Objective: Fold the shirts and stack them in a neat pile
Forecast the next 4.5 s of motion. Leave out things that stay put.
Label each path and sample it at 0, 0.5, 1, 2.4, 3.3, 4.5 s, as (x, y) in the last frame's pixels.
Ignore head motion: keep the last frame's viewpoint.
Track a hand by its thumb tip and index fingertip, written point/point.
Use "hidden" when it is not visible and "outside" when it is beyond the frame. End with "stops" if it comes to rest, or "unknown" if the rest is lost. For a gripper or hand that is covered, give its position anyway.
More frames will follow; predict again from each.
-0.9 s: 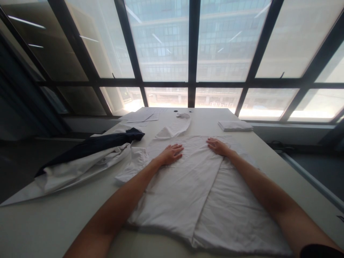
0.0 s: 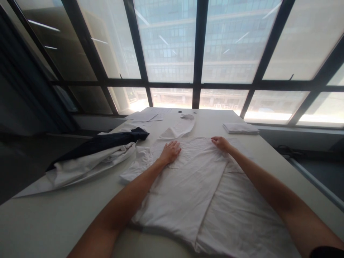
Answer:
white long-sleeved shirt: (205, 179) (201, 175) (200, 176) (203, 175) (200, 174) (201, 177)
left hand: (180, 149)/(181, 144) (177, 149)/(177, 144) (178, 149)/(177, 145) (168, 143)/(170, 137) (171, 141)/(173, 145) unknown
right hand: (212, 140)/(209, 140) (190, 126)/(191, 127) (186, 123)/(186, 122) unknown

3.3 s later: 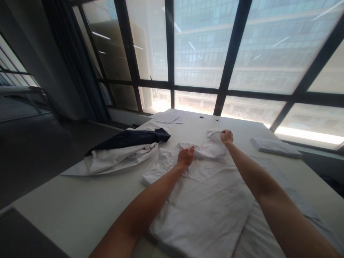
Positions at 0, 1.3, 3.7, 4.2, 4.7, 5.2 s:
white long-sleeved shirt: (223, 192) (227, 197) (227, 199) (228, 198) (227, 191) (226, 192)
right hand: (220, 132)/(220, 133) (266, 170)/(265, 170) (288, 238)/(291, 233) (219, 147)/(219, 147) (211, 145)/(211, 143) (199, 151)/(199, 146)

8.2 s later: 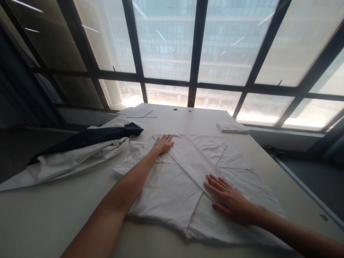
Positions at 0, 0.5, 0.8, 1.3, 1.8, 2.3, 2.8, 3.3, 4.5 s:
right hand: (214, 205)/(204, 185) (237, 218)/(230, 220) (229, 208)/(233, 216) (200, 178)/(200, 164) (193, 168)/(196, 156) (189, 149)/(190, 142) (206, 146)/(207, 141) (197, 161)/(194, 151) (202, 191)/(196, 174)

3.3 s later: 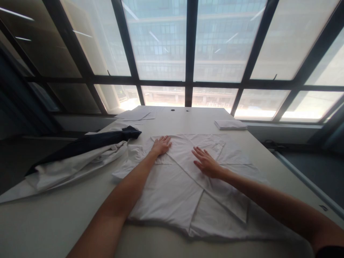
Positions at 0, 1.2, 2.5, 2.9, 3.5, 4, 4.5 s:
right hand: (196, 160)/(193, 151) (203, 191)/(196, 174) (184, 176)/(179, 164) (190, 171)/(184, 161) stops

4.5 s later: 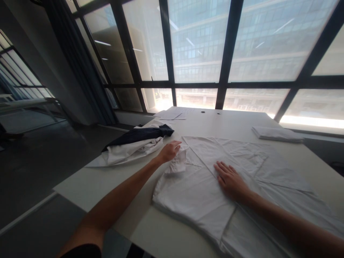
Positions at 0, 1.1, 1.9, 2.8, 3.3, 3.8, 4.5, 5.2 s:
left hand: (182, 148)/(183, 145) (188, 178)/(194, 167) (183, 184)/(193, 172) (179, 163)/(181, 153) (175, 156)/(179, 156) (179, 164)/(180, 165) (182, 167)/(187, 161) (182, 170)/(187, 159)
right hand: (219, 177)/(214, 166) (179, 158)/(174, 152) (175, 151)/(172, 144) (180, 146)/(179, 140) (181, 147)/(178, 141) (176, 151)/(173, 146) (180, 145)/(180, 138) (203, 145)/(201, 139)

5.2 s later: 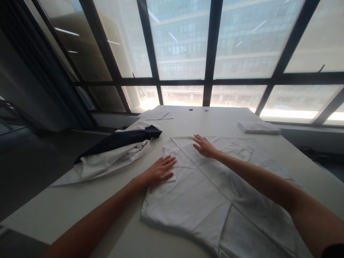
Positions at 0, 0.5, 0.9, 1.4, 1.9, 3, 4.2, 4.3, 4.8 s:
left hand: (173, 174)/(178, 161) (175, 160)/(178, 152) (179, 155)/(179, 148) (180, 158)/(179, 150) (182, 160)/(179, 150) (180, 136)/(178, 132) (179, 129)/(180, 129) (178, 129)/(179, 129) (175, 142)/(177, 142)
right hand: (194, 145)/(191, 139) (221, 155)/(216, 148) (222, 154)/(217, 148) (222, 154)/(217, 148) (226, 151)/(226, 145) (241, 140)/(237, 137) (248, 128)/(246, 129) (250, 128)/(248, 129) (261, 146)/(257, 146)

